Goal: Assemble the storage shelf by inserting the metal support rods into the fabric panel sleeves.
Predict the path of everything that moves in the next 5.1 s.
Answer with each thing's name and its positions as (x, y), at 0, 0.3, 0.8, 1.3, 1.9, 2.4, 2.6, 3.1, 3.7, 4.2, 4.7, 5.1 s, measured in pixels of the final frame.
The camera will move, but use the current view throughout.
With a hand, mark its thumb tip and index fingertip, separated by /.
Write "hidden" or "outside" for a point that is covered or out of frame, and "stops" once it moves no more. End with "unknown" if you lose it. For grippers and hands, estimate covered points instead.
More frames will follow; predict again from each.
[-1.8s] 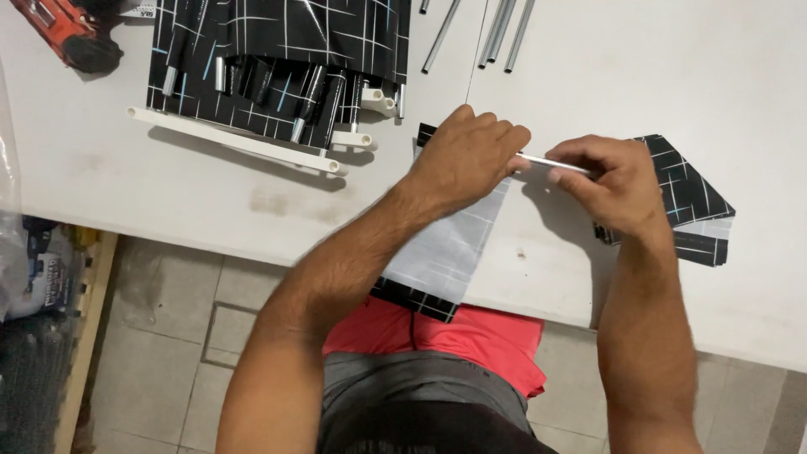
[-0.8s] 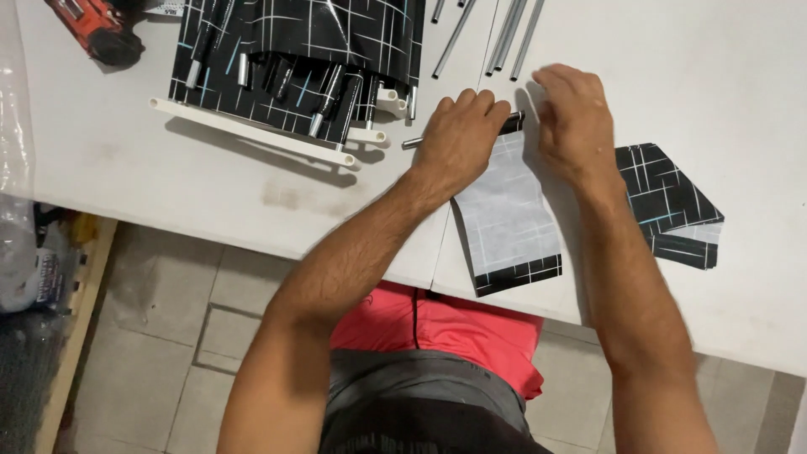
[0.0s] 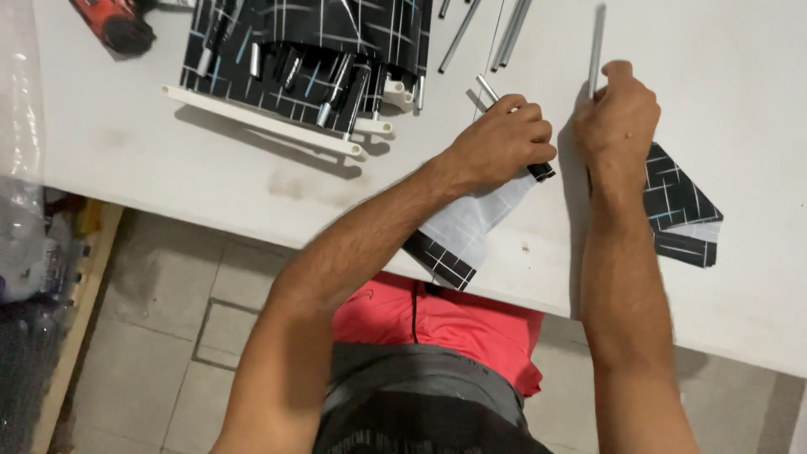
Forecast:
black patterned fabric panel with grey back: (473, 217) (470, 161) (483, 147) (527, 151) (517, 146) (523, 145) (527, 145) (528, 147) (531, 149) (524, 147) (493, 137) (492, 136)
metal support rod: (487, 87) (497, 29) (515, 52) (534, 75) stops
metal support rod: (596, 63) (597, 81) (586, 118) (571, 166) (538, 212) (542, 212) (534, 221) (530, 223) (532, 223) (532, 223) (538, 213) (538, 217)
left hand: (533, 152)/(541, 160) (524, 87)/(565, 78) (442, 227)/(455, 213) (507, 188)/(507, 138) (478, 207)/(506, 198) (496, 199)/(497, 194) (492, 199)/(495, 196) (503, 197)/(497, 196) (500, 194)/(496, 195) (482, 189)/(494, 193) (477, 200)/(485, 201) (505, 228)/(480, 206)
right hand: (593, 91)/(605, 75) (592, 124)/(606, 109) (625, 97)/(614, 124) (565, 164)/(558, 167) (513, 198)/(522, 200) (528, 217)/(523, 210) (517, 228)/(514, 219) (517, 233)/(515, 227) (521, 228)/(520, 226) (519, 232)/(520, 224) (539, 207)/(540, 218) (530, 211)/(539, 220)

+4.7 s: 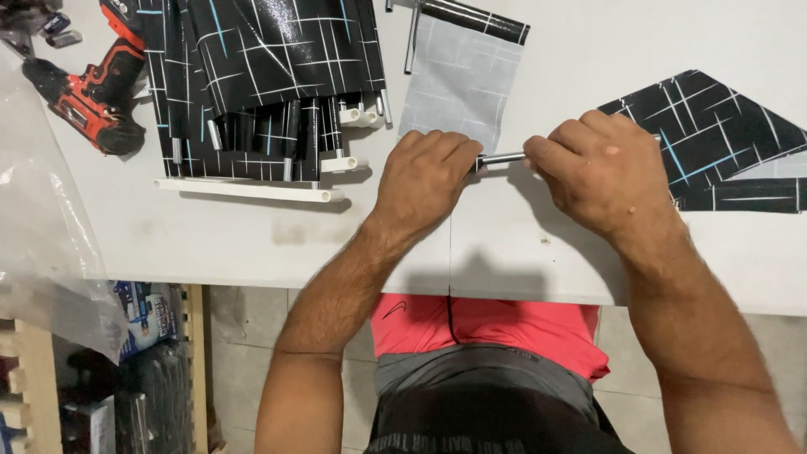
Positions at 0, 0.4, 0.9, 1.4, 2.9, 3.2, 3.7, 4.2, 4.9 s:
metal support rod: (520, 156) (522, 161) (519, 164) (517, 168) (508, 177) (507, 178) (507, 176) (512, 182) (517, 168)
left hand: (463, 156)/(472, 155) (491, 182)/(469, 161) (485, 179)/(477, 169) (494, 186)/(464, 174) (475, 159)/(474, 152) (471, 157)/(474, 154) (479, 161)/(469, 163) (492, 179)/(466, 174) (494, 175)/(463, 170)
right hand: (539, 144)/(542, 156) (529, 151)/(543, 159) (519, 160)/(537, 162) (521, 164)/(543, 164) (507, 181)/(511, 182) (506, 181)/(512, 185) (513, 178)/(516, 179) (516, 186)/(520, 185) (522, 177)/(521, 164)

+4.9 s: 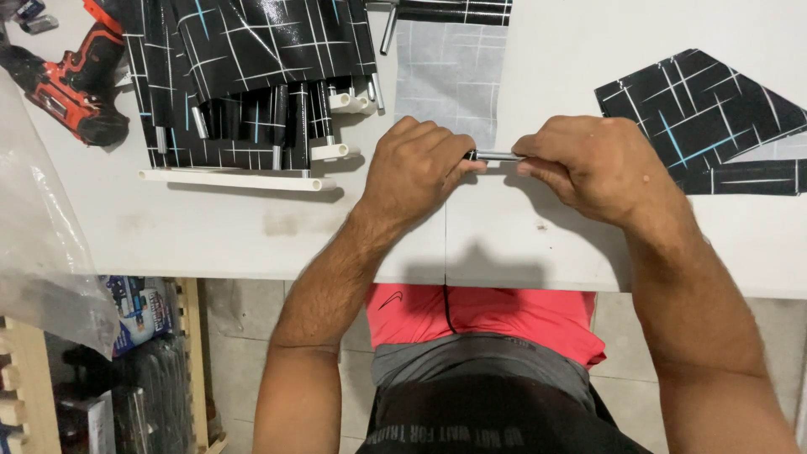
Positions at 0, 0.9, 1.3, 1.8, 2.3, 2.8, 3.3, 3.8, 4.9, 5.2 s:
metal support rod: (514, 156) (514, 151) (510, 154) (513, 152) (517, 204) (521, 208) (510, 182) (511, 172) (504, 166) (502, 166)
left hand: (490, 163)/(459, 159) (491, 164)/(462, 165) (490, 172)/(461, 165) (475, 151)/(472, 138) (480, 152)/(474, 142) (479, 155)/(474, 146) (490, 163)/(478, 156) (490, 172)/(472, 159) (488, 174)/(473, 159) (487, 181)/(474, 164)
right hand: (519, 165)/(518, 152) (531, 137)/(522, 148) (526, 148)/(520, 147) (517, 161)/(513, 155) (498, 181)/(490, 175) (500, 186)/(491, 181) (510, 184)/(507, 187) (507, 176)/(504, 171) (522, 152)/(512, 161) (521, 149)/(514, 160)

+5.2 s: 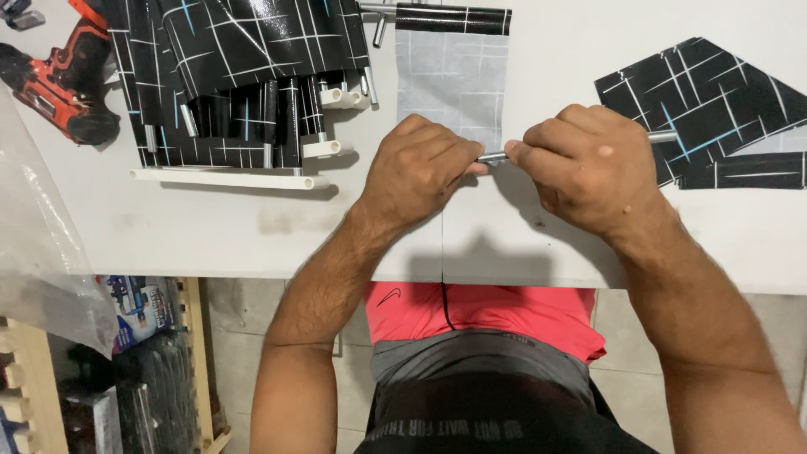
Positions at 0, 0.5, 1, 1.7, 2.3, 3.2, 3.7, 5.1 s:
black patterned fabric panel with grey back: (451, 79) (452, 91) (448, 91) (451, 96) (450, 99) (448, 91) (452, 94) (445, 123)
metal support rod: (504, 156) (501, 165) (495, 162) (500, 152) (496, 157) (557, 128) (552, 129) (563, 206)
left hand: (489, 172)/(475, 154) (488, 179)/(472, 164) (490, 178)/(481, 161) (480, 157)/(471, 151) (490, 162)/(475, 152) (485, 142)/(459, 153) (500, 159)/(472, 151) (503, 207)/(493, 203)
right hand: (524, 138)/(516, 149) (549, 169)/(510, 157) (506, 158)/(513, 165) (512, 153)/(518, 151) (505, 150)/(510, 157) (568, 131)/(589, 115) (574, 126)/(579, 118) (577, 213)/(584, 203)

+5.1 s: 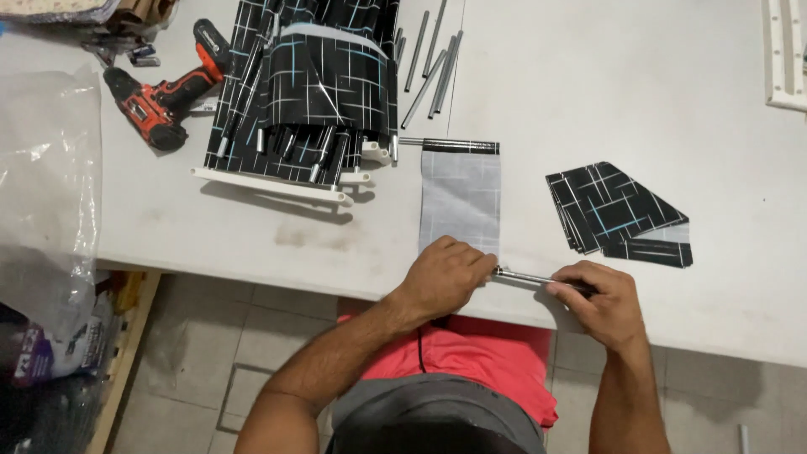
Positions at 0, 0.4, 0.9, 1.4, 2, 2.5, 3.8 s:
black patterned fabric panel with grey back: (460, 202) (465, 205) (474, 208) (471, 203) (465, 182) (337, 73) (326, 76)
metal support rod: (410, 141) (410, 141) (410, 141) (410, 141) (427, 139) (382, 145) (388, 142)
metal support rod: (536, 280) (512, 275) (509, 271) (415, 257) (465, 203) hidden hidden
left hand: (492, 273)/(484, 271) (495, 276)/(494, 271) (484, 266)/(489, 265) (488, 266)/(491, 266) (466, 211)/(452, 203) (289, 25)/outside (543, 260)/(558, 248)
right hand: (546, 286)/(551, 280) (512, 277)/(518, 264) (540, 253)/(517, 224) (505, 270)/(491, 219) (550, 258)/(558, 226) (529, 257)/(544, 232) (582, 254)/(575, 234)

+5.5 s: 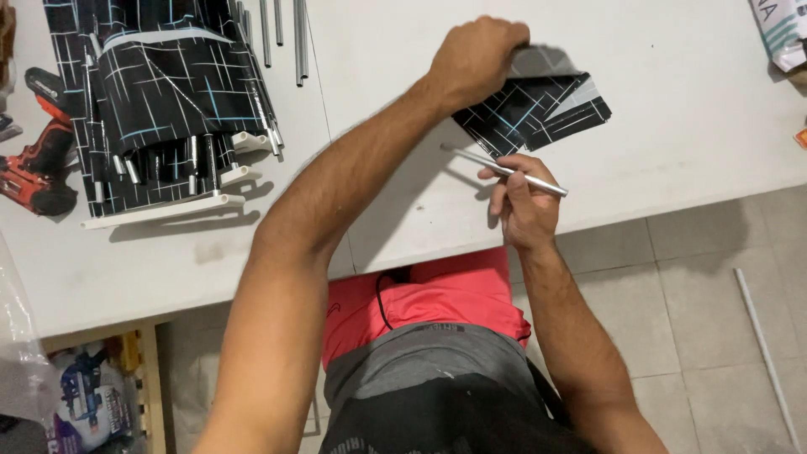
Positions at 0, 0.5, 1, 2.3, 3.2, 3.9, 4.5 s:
metal support rod: (507, 172) (513, 148) (513, 150) (410, 95) (385, 117) (384, 120) (390, 122)
black patterned fabric panel with grey back: (536, 73) (484, 77) (408, 83) (350, 211) stops
right hand: (517, 172)/(502, 165) (512, 158)/(508, 136) (496, 165)/(507, 141) (417, 98)/(408, 95) (386, 115)/(391, 115) stops

